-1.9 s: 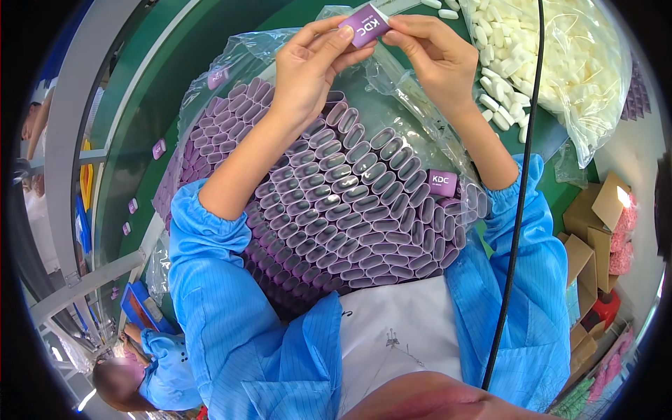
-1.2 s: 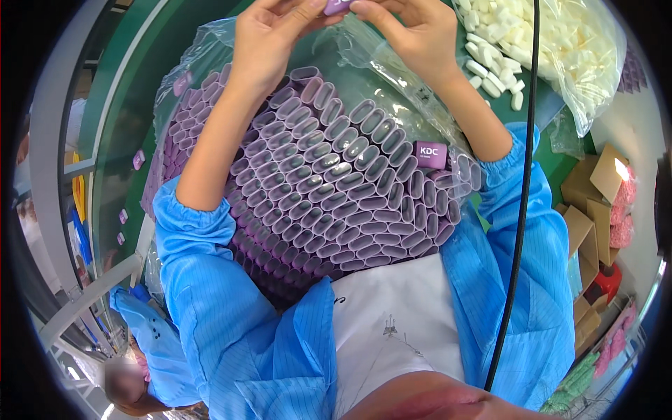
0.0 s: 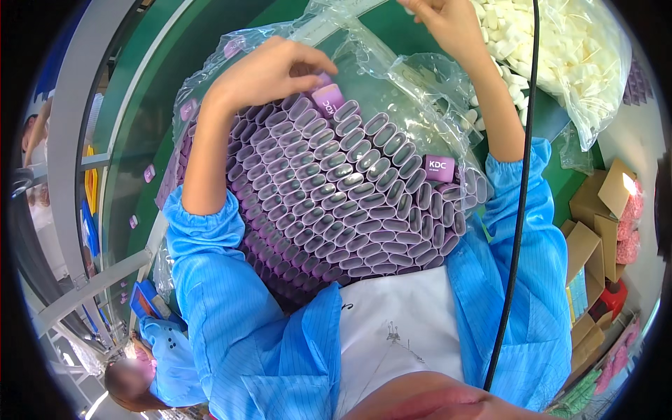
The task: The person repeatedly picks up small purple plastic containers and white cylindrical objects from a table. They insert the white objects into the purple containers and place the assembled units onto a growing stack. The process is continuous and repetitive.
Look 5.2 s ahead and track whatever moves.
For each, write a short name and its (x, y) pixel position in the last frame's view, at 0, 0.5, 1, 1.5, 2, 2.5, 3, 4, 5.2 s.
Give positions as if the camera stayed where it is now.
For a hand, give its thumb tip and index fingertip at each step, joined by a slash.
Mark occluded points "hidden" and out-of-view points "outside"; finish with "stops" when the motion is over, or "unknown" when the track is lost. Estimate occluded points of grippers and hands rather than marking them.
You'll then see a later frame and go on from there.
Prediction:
purple KDC container: (320, 81) (347, 20) (342, 21) (344, 22) (355, 28) (338, 18) (327, 6) hidden hidden
white oval insert: (410, 9) (370, 9) (369, 7) (365, 13) (379, 28) hidden hidden hidden hidden
white oval insert: hidden hidden hidden hidden hidden hidden hidden (414, 18) (359, 24)
left hand: (320, 81)/(332, 66) (340, 23)/(341, 9) (338, 26)/(342, 11) (342, 29)/(344, 11) (347, 34)/(351, 16) (328, 24)/(338, 6) (340, 22)/outside (332, 24)/(333, 15) (351, 45)/(349, 22)
right hand: outside (373, 18)/(371, 13) (379, 21)/(373, 6) (375, 22)/(370, 15) (376, 23)/(373, 17) (373, 27)/(366, 11) (389, 8)/(363, 11) (415, 22)/(416, 14) (374, 29)/(367, 19)

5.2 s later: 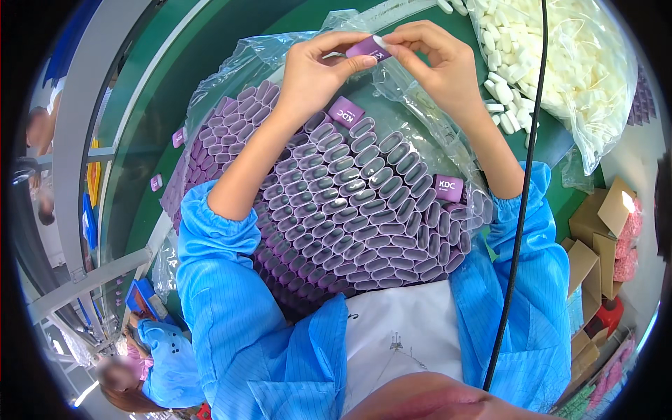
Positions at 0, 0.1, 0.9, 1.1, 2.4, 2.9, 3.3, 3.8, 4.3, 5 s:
purple KDC container: (369, 50) (369, 49) (333, 9) (241, 42) (179, 127) stops
purple KDC container: (345, 112) (345, 112) (345, 112) (345, 112) (383, 79) (386, 80) (386, 82) (390, 85) (292, 10) (234, 71)
purple KDC container: hidden hidden hidden hidden (360, 125) (360, 125) (360, 125) (360, 125) (360, 125) (371, 88)
white oval insert: (379, 42) (380, 39) outside hidden hidden hidden hidden hidden hidden hidden
white oval insert: hidden hidden hidden hidden (396, 70) (394, 71) (393, 73) (390, 70) (299, 7) hidden
left hand: (369, 61)/(368, 38) (371, 60)/(369, 38) (318, 19)/(317, 6) (247, 39)/(245, 30) (392, 92)/(393, 66) (393, 93)/(393, 67) (394, 94)/(392, 71) (391, 93)/(392, 69) (292, 21)/(292, 9) (368, 117)/(365, 98)
right hand: (394, 48)/(388, 37) (395, 47)/(390, 37) (422, 29)/(419, 9) (499, 56)/(502, 53) (405, 77)/(405, 67) (414, 78)/(411, 68) (415, 88)/(410, 77) (411, 93)/(406, 77) (486, 59)/(486, 48) (493, 100)/(493, 92)

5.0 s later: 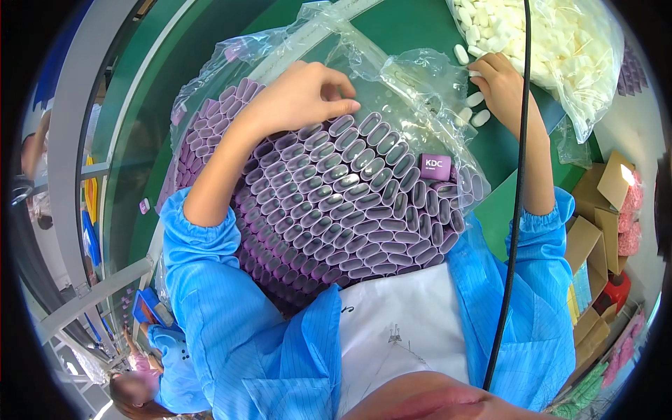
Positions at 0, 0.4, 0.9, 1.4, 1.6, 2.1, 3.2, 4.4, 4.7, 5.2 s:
purple KDC container: (347, 75) (352, 49) (338, 50) (349, 55) (350, 55) (345, 50) (349, 55) (349, 51) (348, 52) (240, 30)
white oval insert: (476, 73) (438, 22) (366, 44) (375, 55) (376, 53) (372, 51) (371, 53) hidden hidden hidden
left hand: (349, 104)/(345, 86) (335, 41)/(348, 36) (349, 56)/(353, 37) (354, 68)/(354, 42) (359, 65)/(358, 42) (355, 63)/(351, 40) (354, 68)/(357, 44) (352, 60)/(353, 37) (352, 61)/(355, 38) (241, 24)/(238, 23)
right hand: (476, 76)/(475, 68) (447, 30)/(451, 21) (370, 49)/(375, 42) (382, 58)/(380, 53) (381, 60)/(380, 52) (374, 64)/(378, 49) (378, 62)/(377, 53) (371, 69)/(364, 37) (370, 70)/(369, 44) (450, 45)/(464, 45)

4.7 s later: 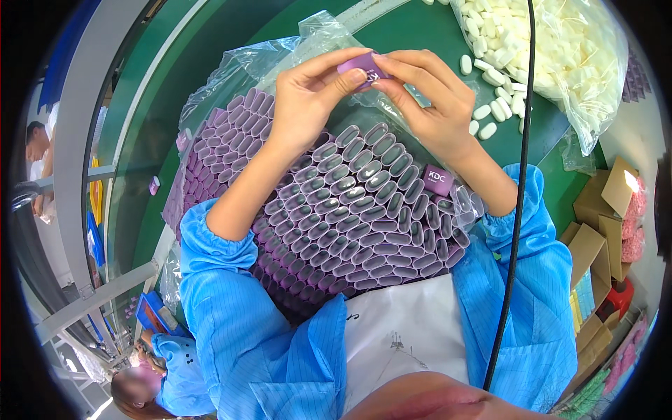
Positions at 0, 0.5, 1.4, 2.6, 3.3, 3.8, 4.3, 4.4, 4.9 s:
purple KDC container: (362, 71) (249, 38) (203, 104) stops
purple KDC container: hidden (346, 135) (366, 86) (382, 67) (272, 20) (252, 53) stops
purple KDC container: hidden hidden (343, 130) (343, 130) (343, 130) (343, 130) (362, 78) (375, 82) (377, 89)
white oval insert: hidden (464, 59) (408, 51) (397, 57) hidden hidden hidden hidden hidden
white oval insert: hidden hidden hidden hidden hidden (454, 45) (392, 68) (391, 68) (391, 80)
left hand: (362, 74)/(365, 51) (250, 31)/(246, 30) (352, 84)/(359, 70) (361, 72)/(373, 54) (262, 21)/(266, 17) (345, 95)/(314, 98) (350, 80)/(350, 64) (363, 86)/(367, 61) (366, 99)/(378, 74)
right hand: (380, 84)/(380, 58) (458, 56)/(472, 56) (415, 61)/(415, 49) (412, 76)/(406, 61) (470, 45)/(474, 41) (454, 52)/(462, 46) (401, 77)/(397, 64) (400, 79)/(395, 66) (399, 88)/(395, 77)

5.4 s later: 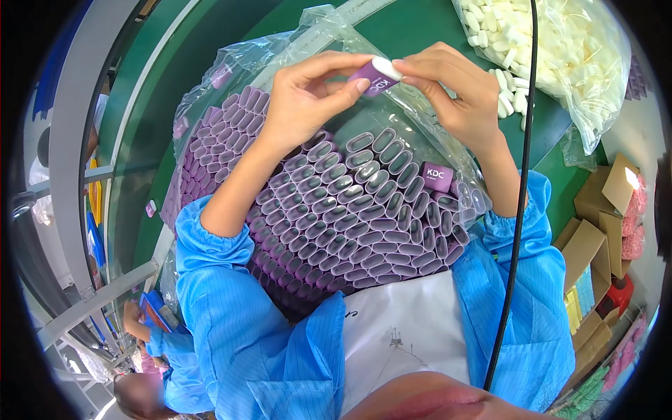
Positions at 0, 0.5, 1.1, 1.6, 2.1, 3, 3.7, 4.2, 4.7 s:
purple KDC container: (375, 78) (375, 74) (378, 79) (245, 45) stops
purple KDC container: (360, 143) (360, 143) (360, 143) (360, 143) (357, 137) (384, 75) (380, 59) (265, 6) (230, 57)
white oval insert: hidden hidden hidden hidden (428, 56) (406, 65) (396, 49) hidden hidden
left hand: (363, 86)/(370, 58) (367, 86)/(376, 59) (362, 75)/(373, 57) (248, 21)/(250, 11) (354, 132)/(361, 117) (367, 78)/(376, 56) (359, 67)/(372, 45) (259, 11)/(261, 4) (353, 117)/(365, 87)
right hand: (408, 75)/(400, 64) (407, 75)/(401, 64) (399, 73)/(394, 64) (498, 72)/(508, 76) (433, 66)/(440, 55) (414, 77)/(409, 61) (411, 81)/(409, 60) (496, 38)/(494, 32) (496, 111)/(483, 98)

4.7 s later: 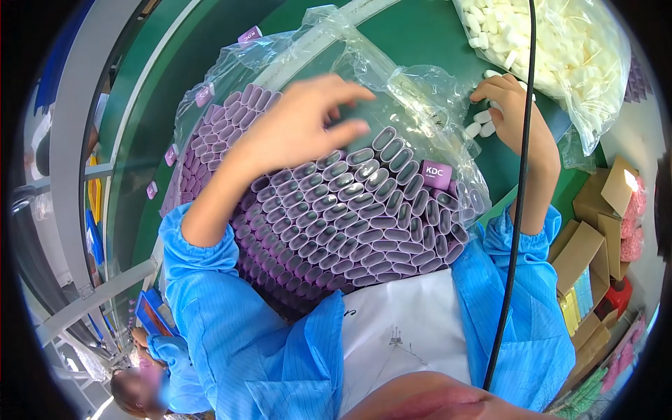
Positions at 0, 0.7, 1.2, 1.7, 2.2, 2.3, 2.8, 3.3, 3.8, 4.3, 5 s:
purple KDC container: (383, 138) (373, 133) (352, 61) (377, 66) (378, 68) (374, 62) (376, 64) (380, 64) (303, 25) (253, 37) (253, 37)
purple KDC container: (392, 149) (392, 149) (392, 149) (392, 149) (392, 149) (392, 149) (392, 149) (392, 149) (392, 149) (392, 149) (376, 66)
white oval insert: hidden (460, 93) (424, 45) (398, 54) (400, 59) (396, 55) (394, 55) hidden hidden hidden hidden
white oval insert: hidden hidden hidden hidden hidden hidden hidden hidden hidden (506, 112) (404, 61)
left hand: (351, 117)/(362, 87) (376, 141)/(382, 122) (342, 67)/(344, 45) (367, 75)/(373, 50) (366, 78)/(373, 48) (363, 72)/(369, 43) (365, 72)/(371, 44) (367, 72)/(374, 44) (285, 28)/(295, 13) (316, 60)/(296, 57) (376, 74)/(375, 50)
right hand: (493, 110)/(480, 97) (464, 96)/(461, 88) (433, 57)/(432, 40) (406, 64)/(402, 53) (408, 69)/(403, 55) (412, 68)/(406, 52) (412, 72)/(406, 56) (403, 76)/(396, 52) (486, 72)/(488, 59) (500, 112)/(502, 101) (413, 75)/(410, 54)

